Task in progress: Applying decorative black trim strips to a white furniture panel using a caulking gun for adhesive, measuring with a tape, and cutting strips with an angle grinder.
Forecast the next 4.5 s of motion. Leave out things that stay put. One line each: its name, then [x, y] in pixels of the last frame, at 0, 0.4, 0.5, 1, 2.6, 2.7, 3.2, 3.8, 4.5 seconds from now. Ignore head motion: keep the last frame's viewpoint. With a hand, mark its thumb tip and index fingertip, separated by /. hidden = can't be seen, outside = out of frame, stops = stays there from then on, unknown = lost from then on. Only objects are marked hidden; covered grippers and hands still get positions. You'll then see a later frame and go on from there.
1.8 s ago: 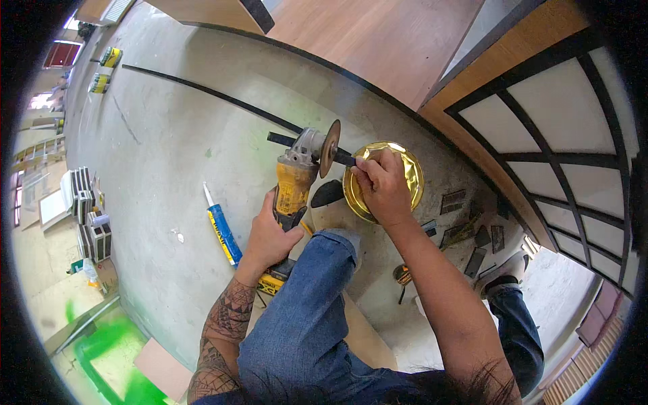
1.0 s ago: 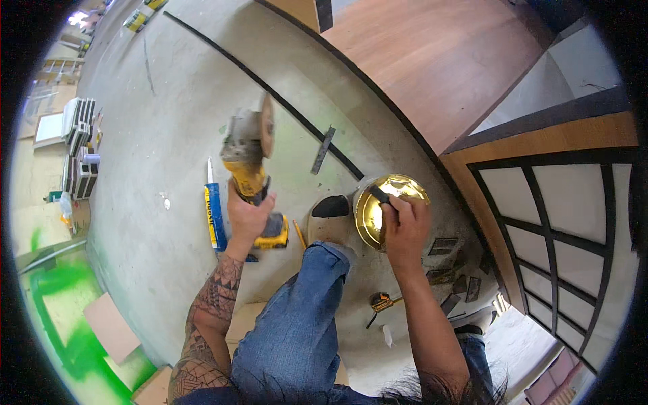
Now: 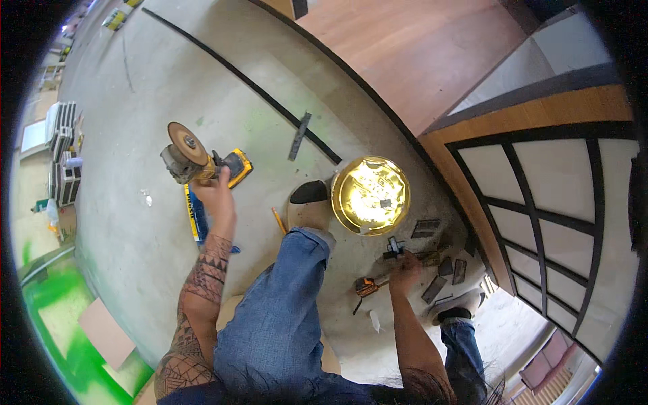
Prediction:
yellow cordless angle grinder: [202, 167] [206, 165] [206, 165] [206, 165] [285, 179] stops
short black trim piece: [300, 137] [298, 137] [299, 136] [319, 154] [342, 173] stops
left hand: [229, 171]/[216, 171] [298, 159]/[285, 148] [296, 158]/[285, 149] [317, 199]/[318, 181] [286, 211]/[272, 174] [288, 211]/[275, 175] stops
right hand: [399, 256]/[405, 252] [425, 241]/[431, 235] [417, 224]/[423, 216] [326, 179]/[329, 153] [362, 193]/[359, 173] stops

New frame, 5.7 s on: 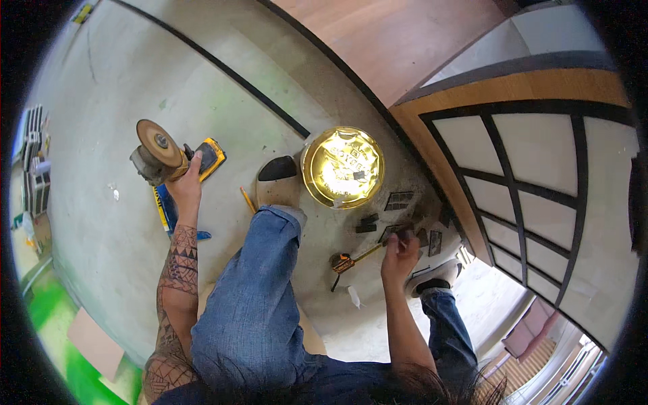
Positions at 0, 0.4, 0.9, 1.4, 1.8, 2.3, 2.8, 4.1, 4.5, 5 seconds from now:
short black trim piece: [399, 234] [380, 179] [371, 171] [447, 296] [457, 402] [478, 368] [467, 350] [449, 350] [442, 344] [440, 342]
left hand: [198, 154]/[186, 151] [212, 177]/[200, 177] [325, 195]/[334, 166] [428, 343]/[525, 266] outside/[515, 387] [503, 366]/[521, 348] [494, 348]/[506, 328] [471, 350]/[491, 333] [468, 341]/[482, 323] [464, 341]/[481, 321]
right hand: [393, 237]/[400, 232] [366, 183]/[380, 167] [362, 180]/[367, 172] [424, 292]/[431, 265] [443, 402]/[455, 384] [472, 378]/[475, 359] [464, 359]/[464, 339] [438, 356]/[443, 336] [436, 356]/[435, 329] [435, 350]/[432, 328]

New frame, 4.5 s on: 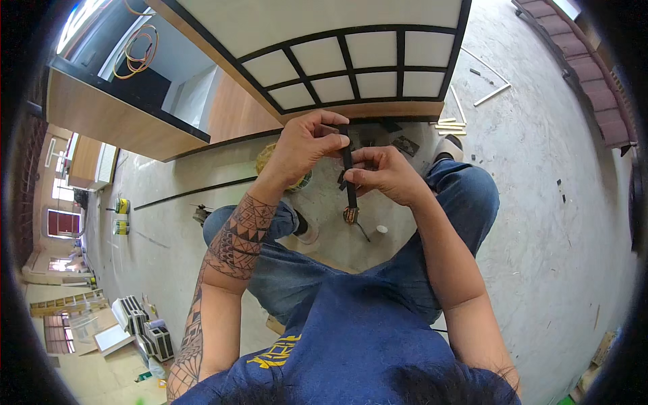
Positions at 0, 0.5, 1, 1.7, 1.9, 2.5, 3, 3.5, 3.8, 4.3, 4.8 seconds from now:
yellow cordless angle grinder: [201, 215] [201, 215] [201, 215] [201, 215] [201, 215] [201, 215] [197, 221] [192, 193] [196, 189] [199, 184] [199, 182]
short black trim piece: [348, 165] [351, 166] [313, 163] [270, 169] stops
left hand: [344, 139]/[346, 123] [348, 143]/[348, 124] [303, 164]/[298, 128] [264, 174]/[261, 168] [261, 175]/[258, 169] [269, 196]/[262, 192] [240, 225]/[234, 229] [251, 210]/[235, 209] [253, 210]/[240, 202] [255, 207]/[243, 199] [255, 207]/[243, 198]
right hand: [347, 174]/[345, 166] [350, 174]/[348, 169] [323, 182]/[320, 166] [283, 162]/[285, 162] [278, 163]/[278, 161] stops

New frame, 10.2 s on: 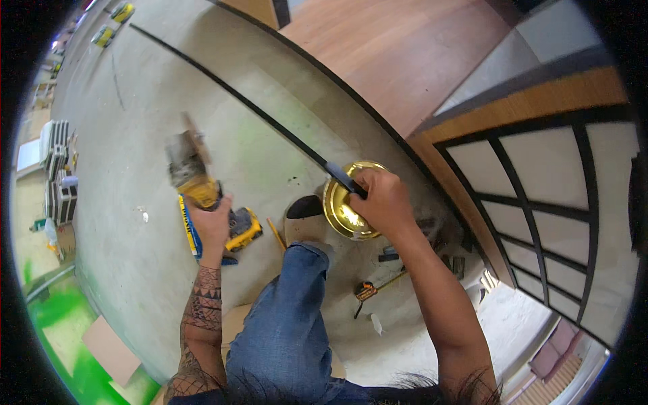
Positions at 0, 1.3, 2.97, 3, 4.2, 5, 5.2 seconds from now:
yellow cordless angle grinder: [200, 184] [204, 205] stops
long black trim strip: [233, 92] [233, 92] [251, 106] [251, 105] [276, 125] stops
short black trim piece: [346, 180] [413, 238] hidden hidden [409, 245] stops
left hand: [230, 193]/[205, 184] [249, 225]/[238, 220] [322, 187]/[327, 165] [327, 188]/[336, 164] [331, 185]/[354, 173] stops
right hand: [362, 193]/[363, 181] [409, 249]/[419, 245] [369, 210]/[371, 194] [369, 211]/[371, 195] [358, 201]/[368, 186] stops

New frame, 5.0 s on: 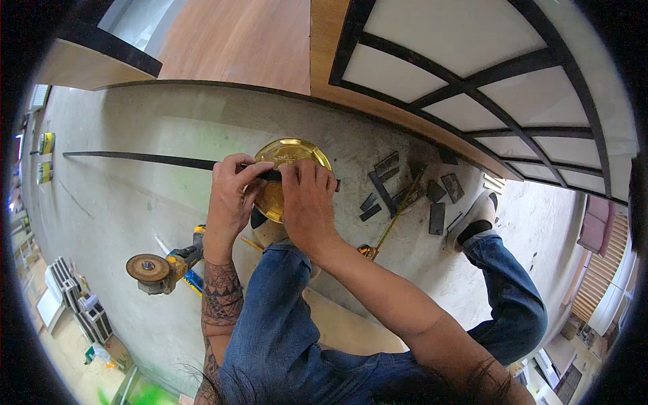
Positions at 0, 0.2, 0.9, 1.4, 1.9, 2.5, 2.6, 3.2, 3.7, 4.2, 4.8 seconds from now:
left hand: [256, 186]/[269, 164] [256, 186]/[268, 164] [255, 183]/[265, 163] [238, 178]/[238, 157] stops
right hand: [287, 188]/[288, 167] [288, 186]/[289, 166] [288, 186]/[284, 164] [263, 178]/[262, 159] [263, 174]/[260, 159] [258, 175]/[256, 160] [259, 176]/[257, 159] [261, 176]/[257, 158] [258, 176]/[256, 160] [259, 177]/[258, 161] [265, 178]/[260, 159]

